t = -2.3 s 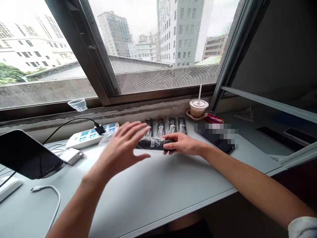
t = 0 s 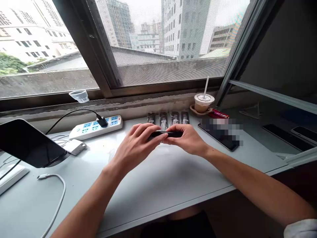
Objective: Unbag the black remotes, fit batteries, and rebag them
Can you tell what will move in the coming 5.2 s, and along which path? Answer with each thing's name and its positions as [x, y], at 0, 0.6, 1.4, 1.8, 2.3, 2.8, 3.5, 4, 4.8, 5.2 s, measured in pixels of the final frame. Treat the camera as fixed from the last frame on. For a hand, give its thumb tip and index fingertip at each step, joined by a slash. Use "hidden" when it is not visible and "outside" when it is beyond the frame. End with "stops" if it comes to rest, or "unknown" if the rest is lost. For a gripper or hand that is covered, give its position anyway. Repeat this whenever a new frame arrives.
black remote control: [161, 135] [156, 134] [141, 133] [142, 133] [142, 134] [142, 134] [143, 135] [156, 135] [162, 137] [173, 116]
black battery cover: hidden [165, 133] [166, 125] [166, 124] [165, 128] [166, 129] [166, 129] [166, 134] hidden hidden
left hand: [157, 142]/[167, 135] [152, 140]/[158, 130] [138, 138]/[140, 129] [139, 138]/[140, 129] [139, 138]/[140, 130] [139, 140]/[140, 131] [140, 140]/[141, 131] [149, 142]/[158, 129] [156, 144]/[166, 136] [158, 155]/[163, 138]
right hand: [163, 143]/[165, 135] [166, 137]/[167, 132] [172, 130]/[169, 121] [174, 130]/[171, 118] [173, 133]/[167, 121] [174, 134]/[168, 123] [173, 132]/[167, 124] [170, 127]/[167, 129] [165, 138]/[160, 133] [175, 124]/[177, 115]

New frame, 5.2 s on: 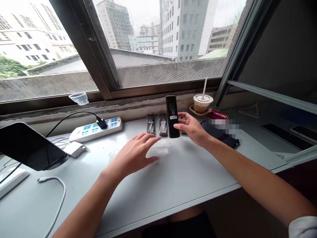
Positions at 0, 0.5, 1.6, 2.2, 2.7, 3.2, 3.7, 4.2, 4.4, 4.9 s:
black remote control: [172, 117] [176, 123] [167, 152] [170, 186] [167, 173] [164, 170] [160, 160] [160, 148] [158, 145] [139, 125]
clear plastic bag: [155, 151] [150, 146] [171, 188] [170, 181] [167, 170] [164, 169] [160, 159] [161, 146] [160, 143] [139, 125]
left hand: [157, 156]/[162, 138] [152, 151]/[157, 137] [162, 141]/[163, 144] [162, 137]/[159, 141] [159, 137]/[156, 130] [160, 141]/[158, 142] [165, 149]/[160, 154] [167, 155]/[167, 136] [159, 150]/[165, 138] [142, 126]/[141, 122]
right hand: [174, 125]/[176, 115] [172, 129]/[187, 105] [166, 135]/[163, 127] [163, 141]/[169, 138] [165, 143]/[157, 134] [165, 149]/[167, 143] [165, 143]/[171, 135] [167, 138]/[167, 137] [168, 135]/[165, 128] [182, 126]/[186, 119]

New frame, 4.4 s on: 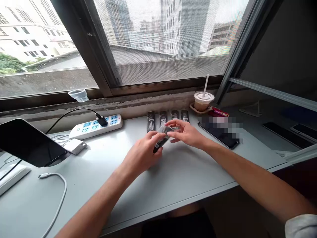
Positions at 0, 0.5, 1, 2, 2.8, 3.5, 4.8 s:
black remote control: [158, 143] [139, 122] stops
black remote control: [185, 116] [186, 120] [185, 120] [144, 121] [147, 128] [159, 140] [162, 134]
clear plastic bag: [160, 141] [139, 122] stops
clear plastic bag: [185, 116] [186, 120] [185, 120] [148, 121] [140, 124] hidden [148, 149]
left hand: [159, 148]/[165, 136] [142, 124]/[141, 120] [151, 118]/[148, 114] [135, 111]/[133, 108] [113, 104]/[118, 105] [143, 147]/[153, 135] [158, 142]/[166, 132]
right hand: [168, 133]/[166, 126] [182, 124]/[186, 117] [181, 126]/[184, 123] [175, 117]/[166, 121] [167, 138]/[161, 136] [167, 142]/[165, 139] [165, 137]/[162, 128]

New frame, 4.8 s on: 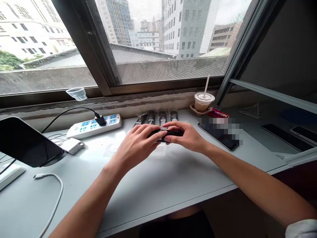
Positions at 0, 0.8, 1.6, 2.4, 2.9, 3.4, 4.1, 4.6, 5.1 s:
black remote control: [162, 135] [157, 134] [143, 133] [144, 134] [144, 134] [147, 133] [161, 139] [167, 126] [171, 125]
black battery cover: hidden [166, 134] [165, 127] [166, 130] [166, 129] [169, 127] [168, 139] hidden hidden
left hand: [158, 142]/[166, 132] [151, 140]/[160, 129] [139, 138]/[142, 128] [142, 139]/[144, 130] [141, 139]/[144, 130] [144, 139]/[147, 128] [158, 146]/[169, 136] [160, 140]/[165, 134] [156, 157]/[160, 138]
right hand: [165, 138]/[162, 128] [165, 137]/[166, 131] [171, 133]/[170, 131] [173, 135]/[166, 122] [173, 135]/[166, 122] [174, 123]/[170, 125] [167, 132]/[166, 135] [171, 122]/[168, 124] [170, 130]/[184, 107]

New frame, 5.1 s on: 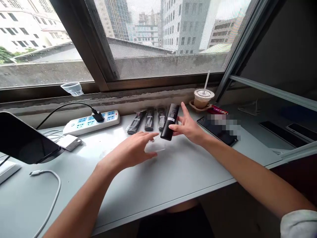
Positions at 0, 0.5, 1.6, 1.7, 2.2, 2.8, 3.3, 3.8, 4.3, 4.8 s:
black remote control: [170, 122] [172, 122] [163, 143] [163, 146] [156, 182] [157, 180] [156, 180] [156, 176] [160, 162] [161, 162]
clear plastic bag: [151, 147] [152, 143] [158, 182] [161, 184] [156, 177] [157, 176] [157, 176] [156, 173] [160, 160] [161, 160]
left hand: [155, 153]/[159, 134] [159, 150]/[159, 130] [162, 133]/[162, 138] [162, 133]/[161, 138] [161, 127]/[158, 133] [162, 127]/[158, 133] [163, 129]/[158, 131] [161, 127]/[156, 126] [160, 135]/[160, 134] [165, 138]/[158, 136]
right hand: [170, 126]/[183, 103] [169, 125]/[182, 103] [167, 132]/[162, 117] [167, 132]/[161, 118] [163, 139]/[166, 142] [166, 138]/[170, 137] [167, 137]/[162, 133] [164, 141]/[162, 142] [167, 134]/[162, 132] [163, 138]/[164, 137]

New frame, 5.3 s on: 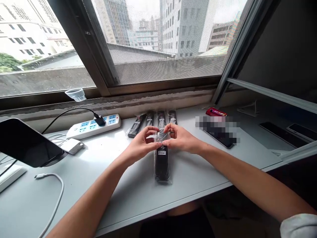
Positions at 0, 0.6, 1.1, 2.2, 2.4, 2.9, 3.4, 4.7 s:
black remote control: [162, 159] [186, 117] hidden [180, 115] stops
black remote control: [172, 118] [172, 118] [171, 122] [130, 125] [124, 124] [137, 135] [148, 133] [144, 129]
clear plastic bag: [162, 157] [186, 117] hidden [180, 115] stops
clear plastic bag: [172, 118] [172, 118] [171, 122] [140, 125] [131, 123] [116, 126] [101, 139] [144, 153]
left hand: [164, 143]/[160, 132] [160, 136]/[159, 136] [161, 137]/[160, 139] [117, 109]/[121, 106] [106, 104]/[108, 99] [95, 107]/[98, 100] [138, 143]/[145, 132] [149, 137]/[155, 128]
right hand: [163, 144]/[165, 133] [183, 111]/[183, 107] [168, 121]/[171, 114] [165, 116]/[153, 122] [163, 124]/[151, 126] [158, 138]/[150, 132] [161, 140]/[161, 134] [156, 132]/[154, 126]

